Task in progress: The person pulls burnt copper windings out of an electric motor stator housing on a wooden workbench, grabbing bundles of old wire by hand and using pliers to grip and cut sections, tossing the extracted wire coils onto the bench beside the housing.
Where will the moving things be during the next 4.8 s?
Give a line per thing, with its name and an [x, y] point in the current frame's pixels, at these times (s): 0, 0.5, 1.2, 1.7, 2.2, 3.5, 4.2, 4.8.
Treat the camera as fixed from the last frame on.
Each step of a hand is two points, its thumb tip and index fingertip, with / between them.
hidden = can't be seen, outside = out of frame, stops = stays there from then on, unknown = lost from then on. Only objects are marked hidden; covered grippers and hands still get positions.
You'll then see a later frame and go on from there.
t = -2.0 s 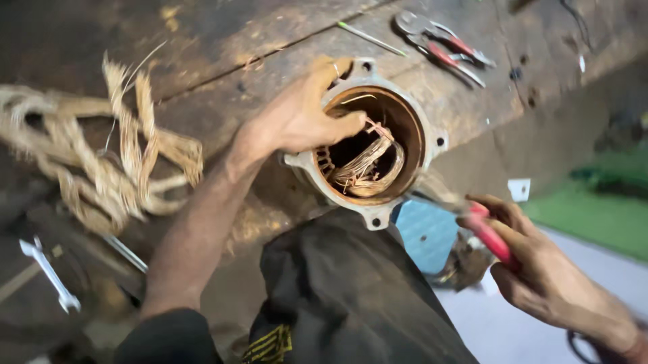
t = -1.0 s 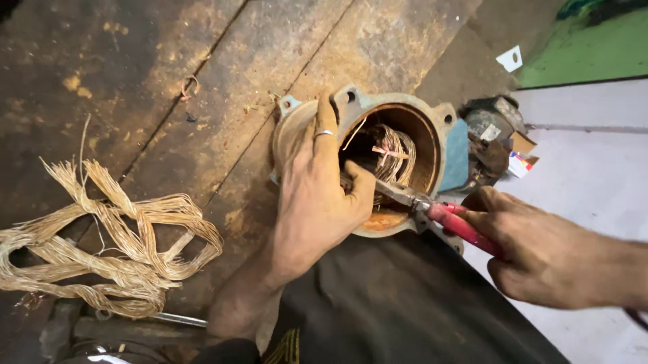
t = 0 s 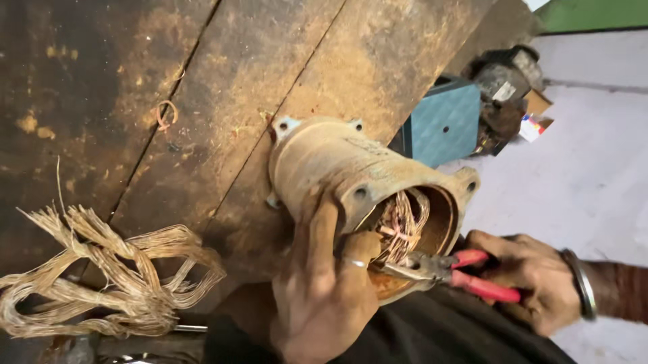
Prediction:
grey motor stator housing: [373, 202] [380, 218] [364, 192] [363, 193] [337, 180] [341, 183] [347, 170] [345, 180]
red-handled combination pliers: [451, 273] [418, 232] [445, 210] [461, 219] [475, 212] [470, 180] outside [520, 201]
copper winding bundle with pink tie: [403, 227] [359, 190] [362, 195] [365, 201] [335, 189] [341, 194] [350, 167] [365, 163]
left hand: [345, 238]/[353, 231] [333, 215]/[337, 189] [371, 244]/[347, 213] [359, 238]/[354, 210] [332, 230]/[319, 187] [294, 235]/[290, 201] [435, 232]/[384, 203] [372, 191]/[364, 171]
right hand: [501, 304]/[449, 285] [479, 271]/[435, 251] [507, 251]/[453, 219] [528, 257]/[467, 223] [503, 257]/[477, 217] [439, 215]/[433, 183] [412, 53]/outside outside/[502, 199]

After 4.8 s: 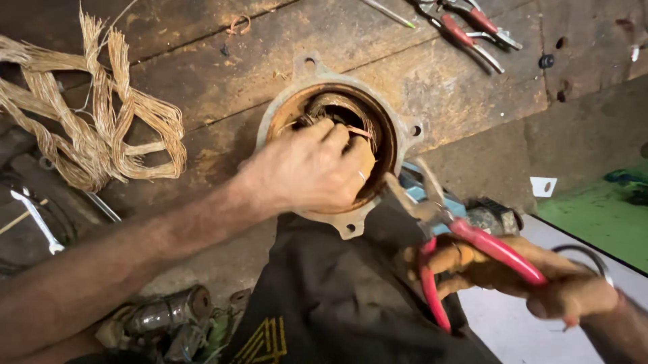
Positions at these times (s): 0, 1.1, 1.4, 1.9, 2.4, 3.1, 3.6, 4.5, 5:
grey motor stator housing: [334, 147] [328, 145] [344, 152] [346, 163] [347, 176] [342, 162] [338, 157] [340, 161] [339, 170]
red-handled combination pliers: [451, 233] [395, 219] [400, 215] [440, 243] [415, 303] [390, 251] [390, 230] [405, 238] [409, 286]
copper winding bundle with pink tie: [356, 144] [361, 147] [353, 157] [392, 187] [383, 246] [373, 207] [349, 170] [356, 199] [369, 240]
left hand: [347, 170]/[352, 149] [368, 154]/[358, 136] [366, 194]/[351, 137] [368, 208]/[366, 179] [338, 242]/[358, 210] [345, 215]/[353, 176] [365, 198]/[349, 151] [368, 214]/[347, 186] [342, 230]/[341, 219]
right hand: [540, 315]/[438, 230] [440, 289]/[389, 244] [433, 284]/[388, 262] [466, 296]/[461, 273] [434, 343]/[426, 301] [399, 276]/[422, 252] [416, 323]/[368, 256] [428, 303]/[425, 287] [435, 331]/[421, 285]

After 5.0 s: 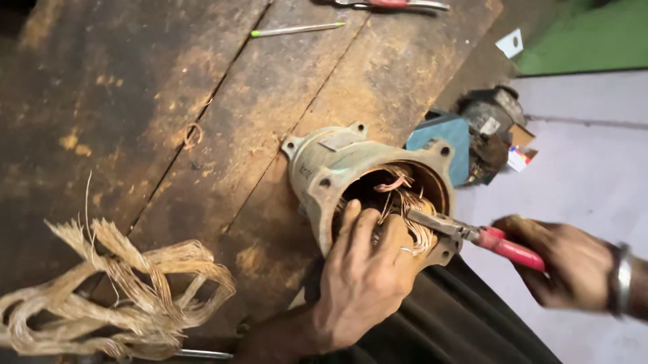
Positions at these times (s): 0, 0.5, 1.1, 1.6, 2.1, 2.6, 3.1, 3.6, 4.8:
grey motor stator housing: [370, 200] [367, 190] [353, 189] [350, 195] [361, 194] [374, 202] [362, 197] [367, 200] [382, 201]
red-handled combination pliers: [478, 238] [443, 209] [455, 222] [435, 226] [453, 212] [451, 218] [449, 225] [435, 246] [395, 249]
copper winding bundle with pink tie: [417, 220] [406, 200] [390, 188] [391, 203] [401, 211] [444, 230] [423, 226] [390, 217] [394, 216]
left hand: [411, 252]/[402, 241] [430, 245]/[391, 218] [427, 223]/[366, 181] [409, 202]/[376, 221] [421, 242]/[407, 227] [437, 255]/[426, 246] [430, 223]/[411, 225] [409, 216]/[385, 221] [413, 207]/[384, 210]
right hand: [526, 263]/[488, 230] [441, 227]/[430, 205] [531, 271]/[477, 269] [515, 256]/[431, 239] [516, 246]/[481, 227] [441, 213]/[426, 199] [494, 255]/[467, 244] [520, 289]/[452, 283] [429, 286]/[418, 282]

